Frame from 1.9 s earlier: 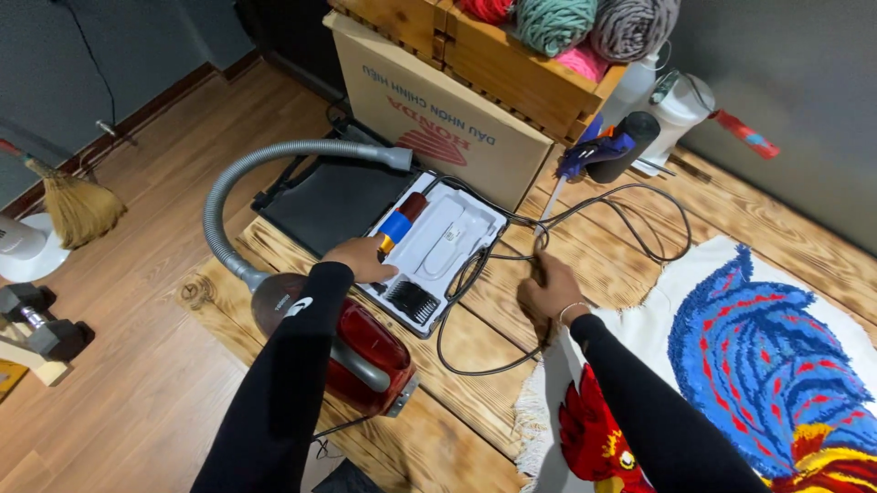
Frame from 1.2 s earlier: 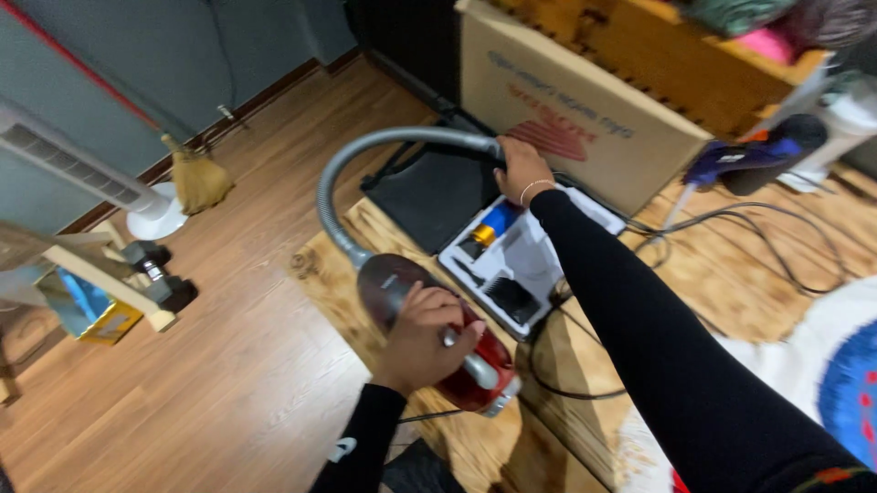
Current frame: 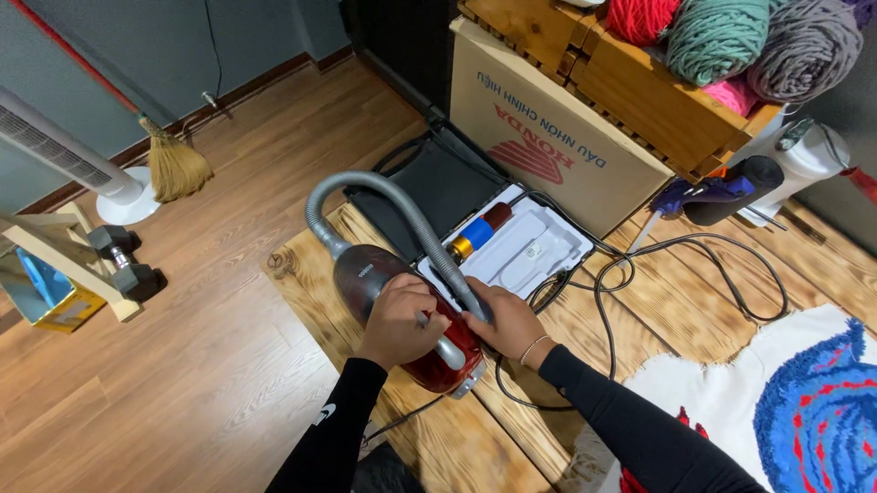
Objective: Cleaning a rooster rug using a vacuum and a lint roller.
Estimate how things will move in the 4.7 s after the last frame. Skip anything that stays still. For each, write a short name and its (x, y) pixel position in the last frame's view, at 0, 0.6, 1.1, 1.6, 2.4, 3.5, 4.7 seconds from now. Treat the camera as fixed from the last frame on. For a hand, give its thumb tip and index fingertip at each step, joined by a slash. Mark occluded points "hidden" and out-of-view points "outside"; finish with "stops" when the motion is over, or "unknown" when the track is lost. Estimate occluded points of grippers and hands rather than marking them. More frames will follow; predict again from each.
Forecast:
red handheld vacuum with grey hose: (403, 315) (386, 333) (387, 328) (385, 335) (395, 346) (389, 334) (365, 332)
left hand: (440, 315)/(421, 323) (423, 339)/(419, 334) (420, 336)/(410, 338) (420, 348)/(405, 350) (394, 236)/(383, 217) (366, 278)/(323, 262) (626, 386)/(612, 361)
right hand: (464, 317)/(465, 275) (450, 325)/(450, 312) (405, 277)/(405, 226) (438, 326)/(429, 281) (446, 332)/(437, 292) (445, 329)/(432, 299) (735, 467)/(766, 448)

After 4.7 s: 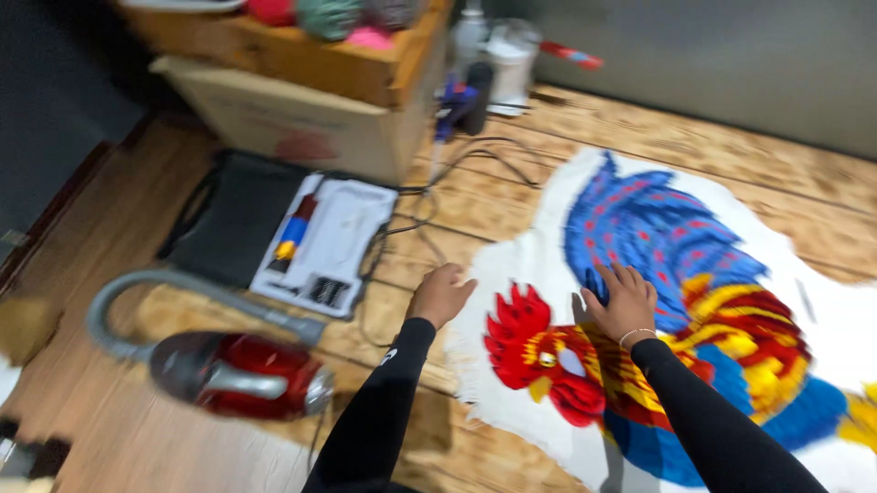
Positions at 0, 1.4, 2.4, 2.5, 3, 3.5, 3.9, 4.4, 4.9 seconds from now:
rooster rug on white cloth: (685, 336) (730, 371) (875, 374) (843, 370) (828, 367) stops
left hand: (478, 284)/(465, 271) (720, 380)/(700, 330) outside outside outside outside outside outside outside
right hand: (585, 294)/(598, 267) outside outside outside outside outside outside outside outside

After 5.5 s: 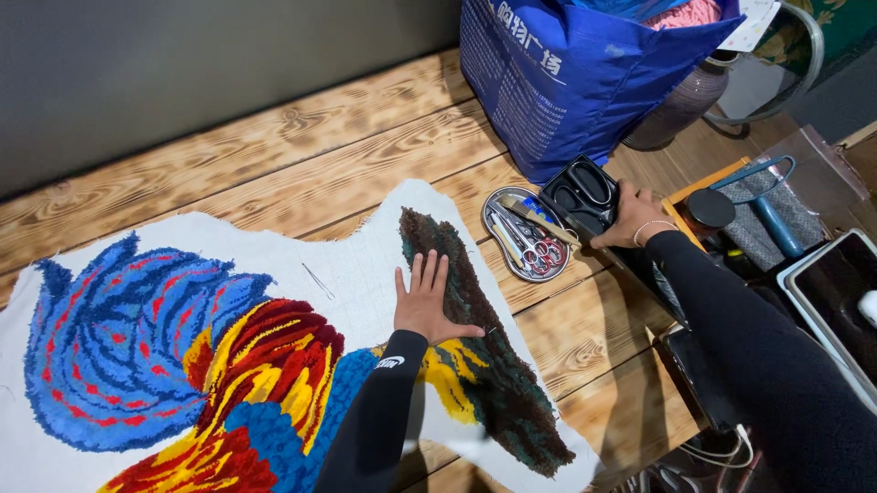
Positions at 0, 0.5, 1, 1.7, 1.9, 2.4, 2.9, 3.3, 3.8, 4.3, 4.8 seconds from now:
black box with large scissors: (619, 240) (530, 336) (480, 349) (449, 325) (439, 326) (447, 315) (447, 316) (454, 323) stops
metal kidney tray of small tools: (528, 234) (528, 234) (528, 234) (528, 234) (528, 234) (528, 234) (528, 234) (528, 234) (528, 234) (512, 236) (478, 213)
thin metal tweezers: (317, 281) (317, 281) (317, 281) (317, 281) (317, 281) (317, 281) (317, 281) (317, 281) (317, 281) (323, 264) (295, 279)
left hand: (481, 340)/(442, 256) (474, 338)/(440, 254) (439, 338)/(420, 255) (408, 285)/(395, 275) (395, 282)/(386, 273) (408, 273)/(395, 262) (409, 302)/(378, 273) (386, 347)/(346, 316) (341, 278)/(313, 269) (332, 279)/(318, 274) (307, 278)/(307, 279)
right hand: (592, 250)/(623, 183) (500, 328)/(542, 268) (450, 349)/(502, 293) (427, 364)/(472, 306) (420, 362)/(463, 307) (432, 349)/(478, 296) (428, 349)/(476, 295) (455, 214)/(468, 196) (449, 202)/(456, 201) (538, 217)/(538, 211) (513, 185)/(512, 180)

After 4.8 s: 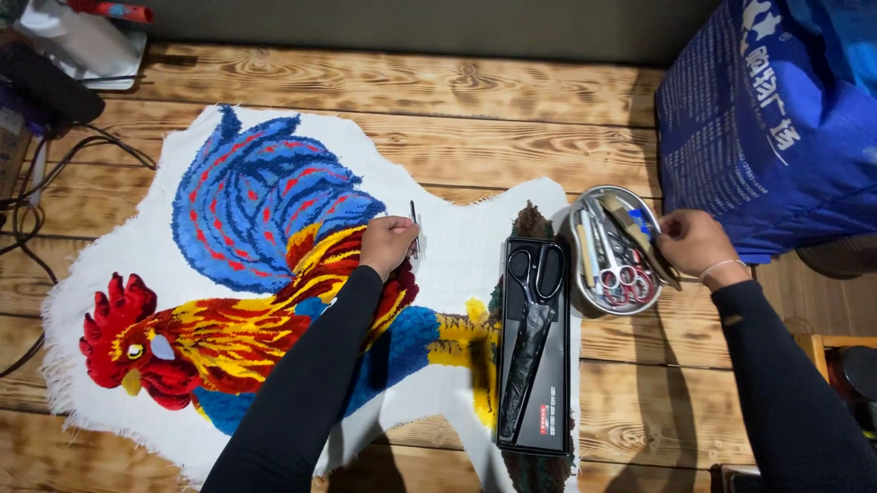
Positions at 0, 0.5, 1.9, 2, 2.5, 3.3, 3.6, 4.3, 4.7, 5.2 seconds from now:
metal kidney tray of small tools: (617, 251) (435, 230) (446, 239) stops
thin metal tweezers: (414, 227) (385, 223) hidden hidden hidden hidden hidden hidden hidden hidden
left hand: (417, 229)/(416, 229) (392, 222)/(392, 226) (370, 307)/(330, 266) (371, 308)/(330, 267) (367, 312)/(328, 269) (341, 320)/(307, 277) (301, 326)/(265, 283) (232, 332)/(193, 293) (223, 334)/(186, 300) (261, 351)/(217, 319)
right hand: (661, 237)/(662, 231) (470, 213)/(476, 202) (551, 201)/(560, 202) (558, 202)/(567, 207) (561, 219)/(575, 222) (554, 200)/(573, 190) (460, 207)/(475, 185) (305, 314)/(313, 267) (329, 318)/(341, 269) (357, 348)/(364, 298)

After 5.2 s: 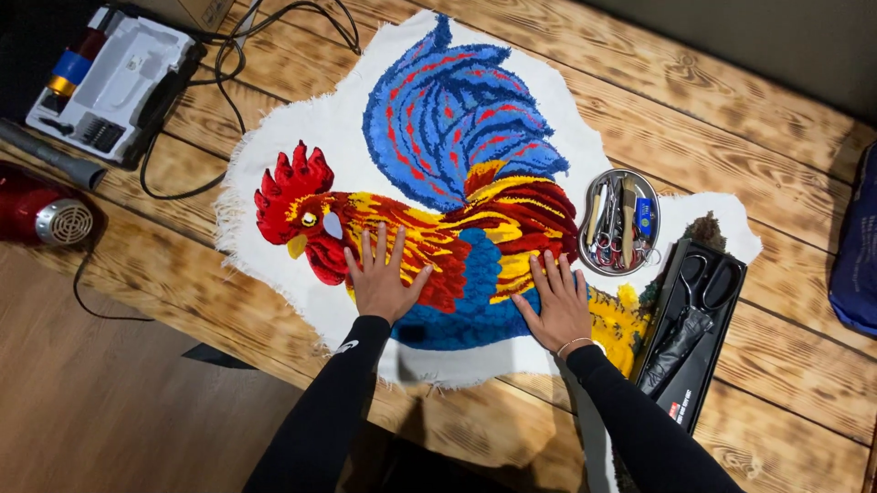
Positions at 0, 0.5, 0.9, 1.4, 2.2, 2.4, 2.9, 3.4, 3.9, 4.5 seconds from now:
left hand: (427, 268)/(398, 226) (466, 334)/(428, 298) (456, 379)/(381, 359) (461, 395)/(388, 372) (468, 374)/(397, 340) (462, 387)/(387, 350) (456, 405)/(383, 358) (445, 401)/(380, 363) (419, 399)/(380, 364) (372, 322)/(351, 294)
right hand: (515, 298)/(536, 255) (526, 312)/(543, 268) (564, 349)/(577, 295) (547, 418)/(534, 369) (543, 430)/(533, 369) (538, 429)/(530, 368) (532, 428)/(525, 369) (536, 428)/(527, 376) (524, 415)/(522, 365) (501, 342)/(527, 306)

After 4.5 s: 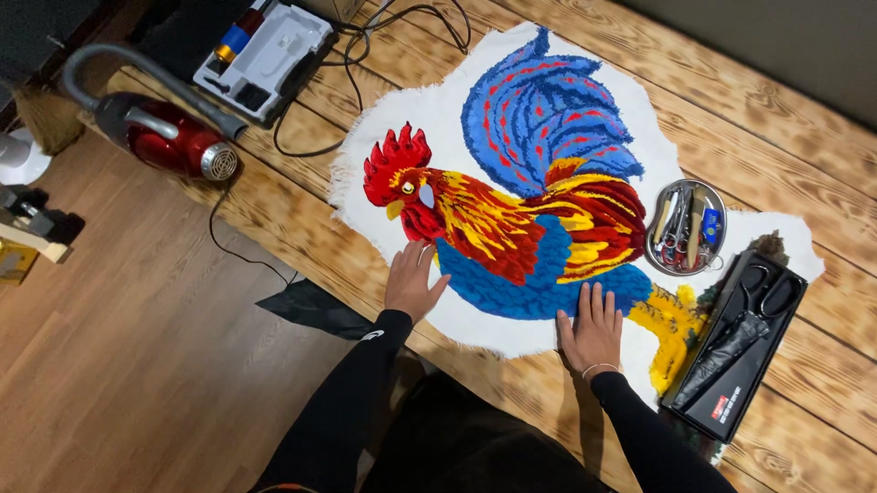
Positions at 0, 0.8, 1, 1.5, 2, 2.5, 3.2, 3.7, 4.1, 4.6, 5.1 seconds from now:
left hand: (446, 275)/(429, 249) (359, 189)/(334, 165) (341, 193)/(336, 171) (349, 152)/(333, 146) (355, 143)/(347, 140) (358, 143)/(349, 139) (389, 128)/(384, 110) (388, 142)/(382, 118) (367, 126)/(357, 107) (362, 112)/(348, 100) (401, 121)/(392, 99)
right hand: (560, 314)/(589, 285) (533, 312)/(569, 293) (535, 311)/(571, 293) (535, 311)/(570, 295) (529, 311)/(565, 294) (527, 310)/(563, 293) (527, 310)/(563, 294) (530, 306)/(560, 296) stops

